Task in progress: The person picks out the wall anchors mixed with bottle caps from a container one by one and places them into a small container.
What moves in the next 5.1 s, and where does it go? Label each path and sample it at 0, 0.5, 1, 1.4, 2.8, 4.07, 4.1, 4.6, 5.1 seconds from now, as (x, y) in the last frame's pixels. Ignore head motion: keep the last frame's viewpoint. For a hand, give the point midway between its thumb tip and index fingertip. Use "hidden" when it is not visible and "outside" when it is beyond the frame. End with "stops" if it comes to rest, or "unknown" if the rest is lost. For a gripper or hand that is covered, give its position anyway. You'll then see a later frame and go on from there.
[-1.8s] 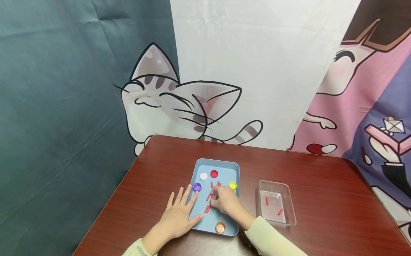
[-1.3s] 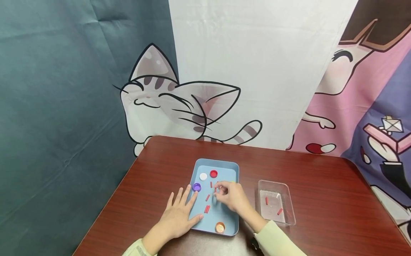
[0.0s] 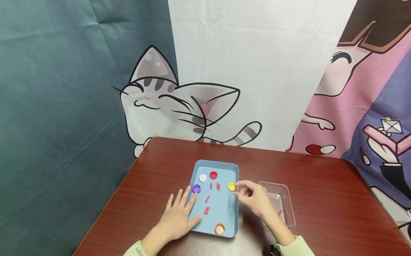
red wall anchor: (236, 188) (246, 189) (257, 188) (265, 187) (280, 189) (271, 201) stops
right hand: (236, 192) (246, 192) (256, 192) (265, 190) (279, 191) (267, 187) (266, 187) (257, 186) (244, 187)

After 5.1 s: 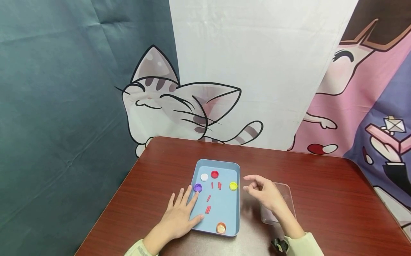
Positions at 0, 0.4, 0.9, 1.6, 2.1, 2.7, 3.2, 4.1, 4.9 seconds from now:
red wall anchor: (209, 210) (209, 210) (209, 210) (209, 210) (209, 210) (209, 210) (209, 209) (212, 206) (234, 197)
right hand: (245, 186) (234, 190) (220, 199) (210, 208) (207, 213) (207, 214) (208, 212) (213, 211) (233, 201)

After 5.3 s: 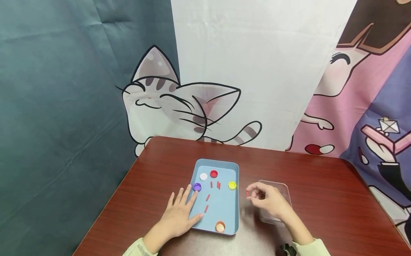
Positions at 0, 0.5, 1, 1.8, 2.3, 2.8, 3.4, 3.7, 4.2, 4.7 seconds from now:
red wall anchor: (247, 193) (267, 191) (275, 189) (271, 204) stops
right hand: (248, 198) (268, 195) (276, 193) (270, 187) (257, 185) (246, 188) (234, 192) (229, 195) (221, 201) (211, 204)

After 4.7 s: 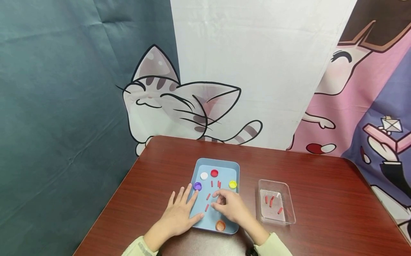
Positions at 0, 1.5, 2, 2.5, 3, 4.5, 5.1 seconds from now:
red wall anchor: (207, 208) (207, 207) (211, 200) (225, 192) (241, 188) (261, 192) (261, 192)
right hand: (212, 203) (206, 211) (210, 206) (225, 196) (241, 192) (268, 189) (242, 187)

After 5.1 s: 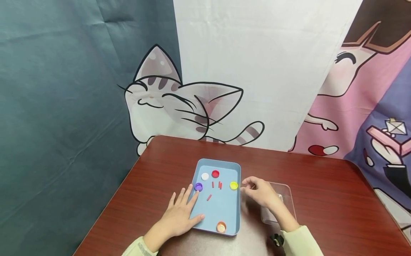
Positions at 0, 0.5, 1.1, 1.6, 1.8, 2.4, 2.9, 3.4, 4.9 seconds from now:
red wall anchor: (209, 197) (209, 197) (209, 197) (209, 197) (209, 197) (209, 197) (210, 197) (215, 194) (266, 198)
right hand: (243, 189) (228, 190) (214, 195) (209, 198) (208, 200) (208, 202) (210, 203) (216, 201) (267, 202)

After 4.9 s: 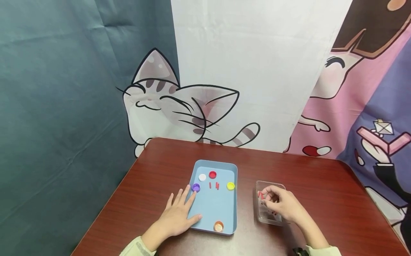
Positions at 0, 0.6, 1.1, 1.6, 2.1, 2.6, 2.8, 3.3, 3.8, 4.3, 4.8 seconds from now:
red wall anchor: (262, 196) (265, 206) stops
right hand: (263, 201) (269, 200) (253, 195) (242, 192) (231, 189) (220, 188) (217, 188) (212, 187) stops

